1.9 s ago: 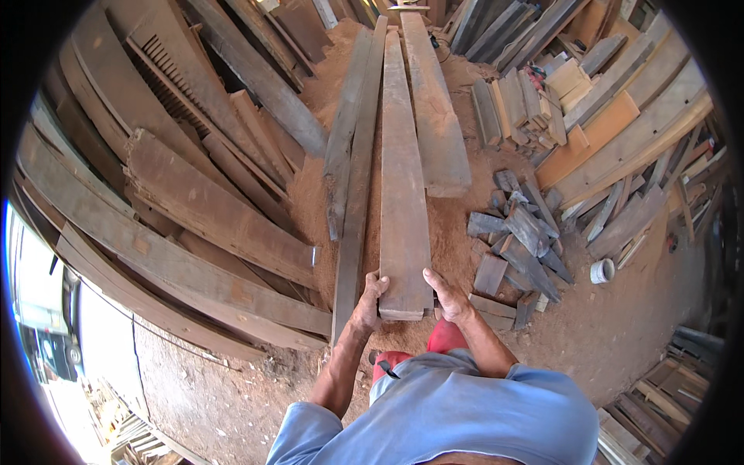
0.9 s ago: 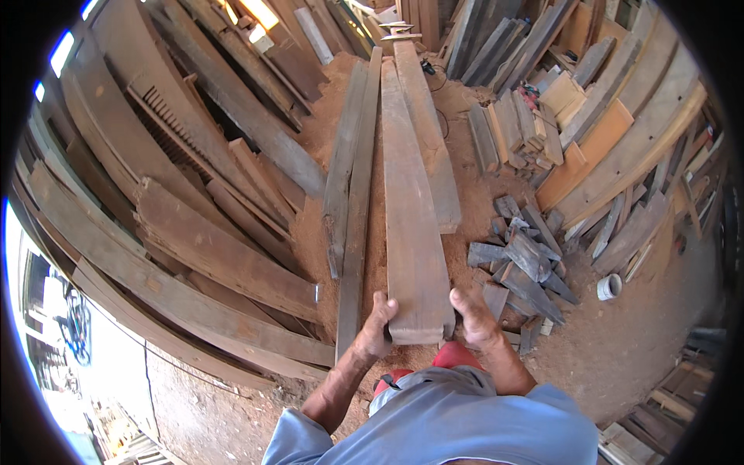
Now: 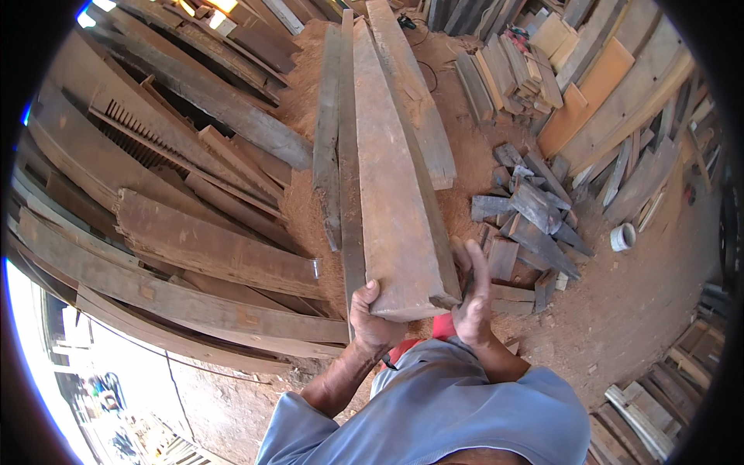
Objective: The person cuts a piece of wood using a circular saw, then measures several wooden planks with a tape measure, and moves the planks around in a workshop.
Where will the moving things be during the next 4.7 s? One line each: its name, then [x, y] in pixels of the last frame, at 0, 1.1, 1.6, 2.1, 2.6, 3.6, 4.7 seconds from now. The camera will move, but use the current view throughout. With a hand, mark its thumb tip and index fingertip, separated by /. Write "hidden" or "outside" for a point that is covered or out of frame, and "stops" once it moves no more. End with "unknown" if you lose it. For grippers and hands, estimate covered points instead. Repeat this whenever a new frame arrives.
long grey-brown wooden beam: [392, 186] [415, 57] [402, 141] [399, 143] [381, 172] [358, 144] [358, 144]
thin dark pencil: [467, 282] [399, 82] [382, 264] [377, 270] [396, 289] hidden hidden
left hand: [370, 283]/[396, 260] [364, 202]/[432, 170] [399, 284]/[423, 265] [391, 287]/[408, 269] [385, 333]/[392, 331] [404, 341]/[401, 339] [432, 172]/[414, 180]
right hand: [482, 295]/[465, 244] [445, 158]/[402, 133] [402, 299]/[409, 289] [400, 299]/[403, 291] [400, 317]/[401, 313] [504, 309]/[507, 309] [542, 274]/[545, 275]

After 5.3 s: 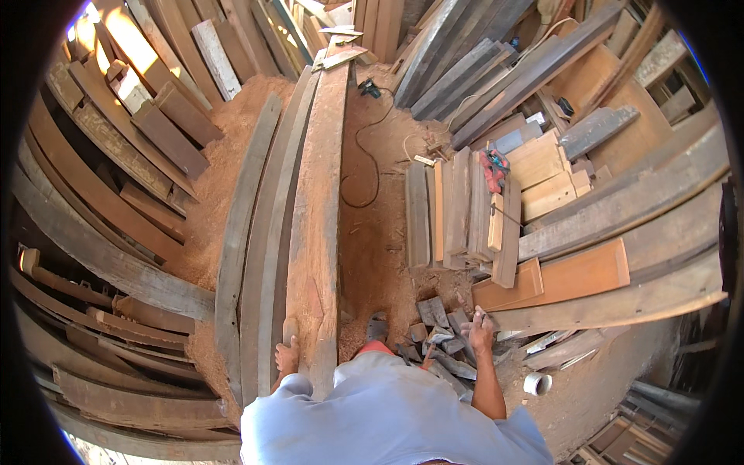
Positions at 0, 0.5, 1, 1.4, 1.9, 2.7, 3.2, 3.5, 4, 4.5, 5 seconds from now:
long grey-brown wooden beam: [281, 221] [281, 221] [281, 221] [281, 221] [281, 221] [281, 221] [281, 221] [281, 221] [281, 221] [308, 88] [312, 133]
thin dark pencil: [481, 320] [456, 270] [434, 231] [444, 195] [426, 155] [376, 86] [353, 57] [351, 49] hidden hidden hidden
left hand: [296, 336]/[281, 344] [295, 342]/[286, 346] [330, 217]/[307, 217] [337, 217]/[311, 220] [331, 121]/[316, 121] [340, 117]/[324, 121] [340, 113]/[330, 123] [325, 92]/[314, 102] [333, 85]/[325, 97] [310, 99]/[314, 115] [317, 121]/[327, 129]
right hand: [479, 311]/[477, 307] [456, 301]/[459, 303] [429, 223]/[430, 228] [440, 189]/[439, 193] [422, 149]/[421, 152] [389, 69]/[392, 68] [351, 61]/[349, 60] [353, 49]/[350, 50] [353, 46]/[353, 47] [331, 51]/[327, 52] [335, 64]/[329, 68]

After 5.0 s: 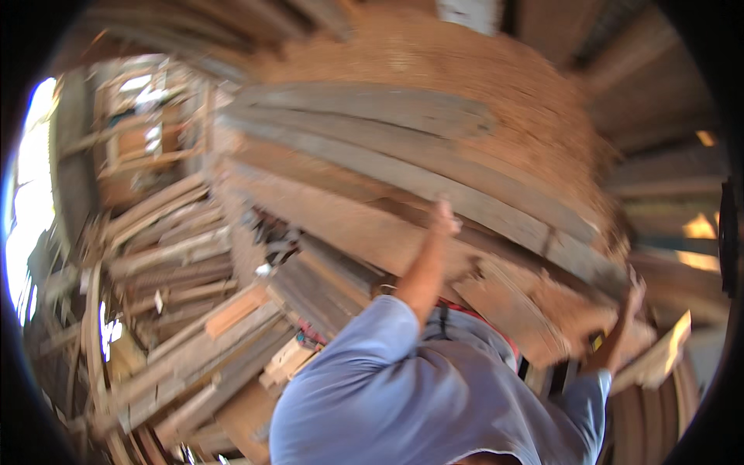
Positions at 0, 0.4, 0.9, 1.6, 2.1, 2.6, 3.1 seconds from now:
long grey-brown wooden beam: [413, 181] [419, 194] [436, 206] [417, 187] [404, 185] [393, 186] [398, 174]
left hand: [437, 193]/[439, 205] [430, 203]/[443, 196] [414, 207]/[434, 195] [389, 198]/[408, 177] [364, 212]/[384, 186] [333, 232]/[339, 207] [366, 229]/[392, 202]
right hand: [628, 280]/[631, 264] [640, 273]/[633, 271] [647, 270]/[638, 274] [685, 296]/[679, 286] [677, 348]/[675, 330] [622, 446]/[634, 419] [637, 398]/[651, 368]

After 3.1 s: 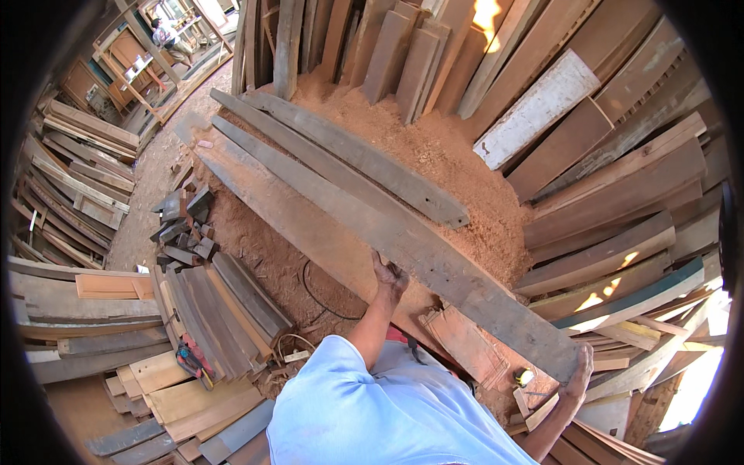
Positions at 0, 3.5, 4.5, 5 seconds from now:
long grey-brown wooden beam: [378, 232] [193, 52] [134, 59] [126, 70]
left hand: [372, 248]/[395, 239] [208, 66]/[167, 63] [151, 25]/[124, 25] unknown

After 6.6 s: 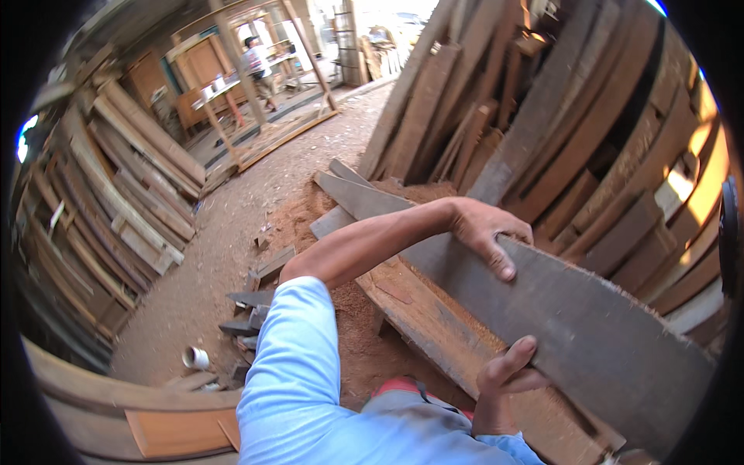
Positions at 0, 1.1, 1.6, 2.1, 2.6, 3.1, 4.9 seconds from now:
long grey-brown wooden beam: [500, 285] [506, 213] [418, 254] [409, 314] [436, 345] [455, 354] [417, 318]
left hand: [504, 284]/[524, 251] [490, 228]/[518, 178] [371, 262]/[427, 195] [369, 329]/[409, 282] [395, 341]/[428, 308] [422, 344]/[458, 320] [425, 352]/[421, 311]
right hand: [525, 338]/[579, 320] [595, 296]/[609, 278] [499, 436]/[579, 396] [434, 420]/[485, 390] [437, 401]/[431, 395] [456, 385]/[454, 379] [479, 367]/[482, 362]

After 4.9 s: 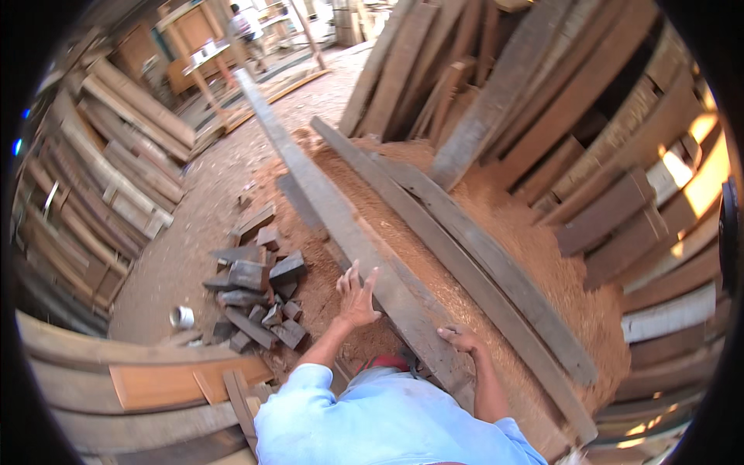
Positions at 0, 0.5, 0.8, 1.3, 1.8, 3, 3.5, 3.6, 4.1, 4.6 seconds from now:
long grey-brown wooden beam: [378, 277] [384, 267] [374, 261] [407, 295] [428, 315] [444, 353] [461, 365] [461, 366] [499, 393] [511, 400]
left hand: [383, 311]/[377, 268] [394, 288]/[386, 275] [387, 283]/[382, 274] [420, 315]/[421, 304] [478, 382]/[461, 360] [453, 375]/[449, 391] [470, 357]/[475, 339] [477, 365]/[487, 342] [504, 389]/[506, 376] [500, 375]/[496, 367]
right hand: [440, 331]/[446, 327] [431, 318]/[424, 308] [426, 316]/[418, 310] [459, 346]/[446, 340] [508, 403]/[500, 382] [490, 414]/[507, 376] [503, 420]/[530, 401] [509, 428]/[532, 421] [501, 452]/[509, 452] [538, 462]/[541, 460]

